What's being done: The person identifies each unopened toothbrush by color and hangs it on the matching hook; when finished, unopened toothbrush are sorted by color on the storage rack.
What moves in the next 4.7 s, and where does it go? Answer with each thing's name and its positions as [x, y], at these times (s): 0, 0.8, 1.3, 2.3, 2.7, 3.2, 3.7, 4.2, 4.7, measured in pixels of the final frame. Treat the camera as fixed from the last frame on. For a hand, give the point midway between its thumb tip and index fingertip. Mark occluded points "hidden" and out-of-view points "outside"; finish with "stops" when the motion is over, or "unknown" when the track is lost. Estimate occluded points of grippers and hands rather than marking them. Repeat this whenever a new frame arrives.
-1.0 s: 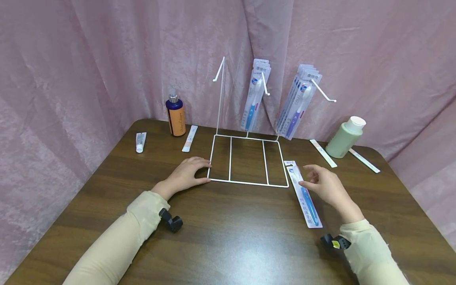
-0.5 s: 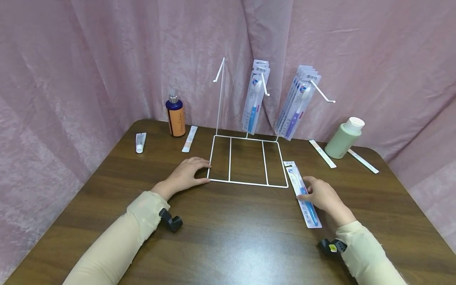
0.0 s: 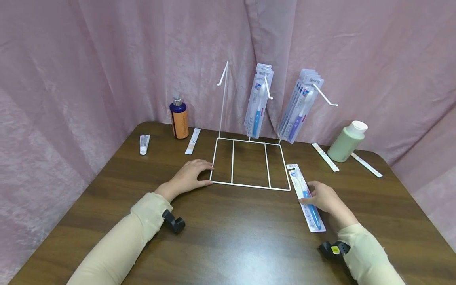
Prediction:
packaged blue toothbrush: [305, 197] [307, 181] [301, 158] [281, 132] [276, 132] [271, 128] [266, 121] [264, 115] hidden
right hand: [302, 193] [306, 176] [300, 156] [282, 136] [277, 135] [271, 132] [267, 124] [265, 118] unknown

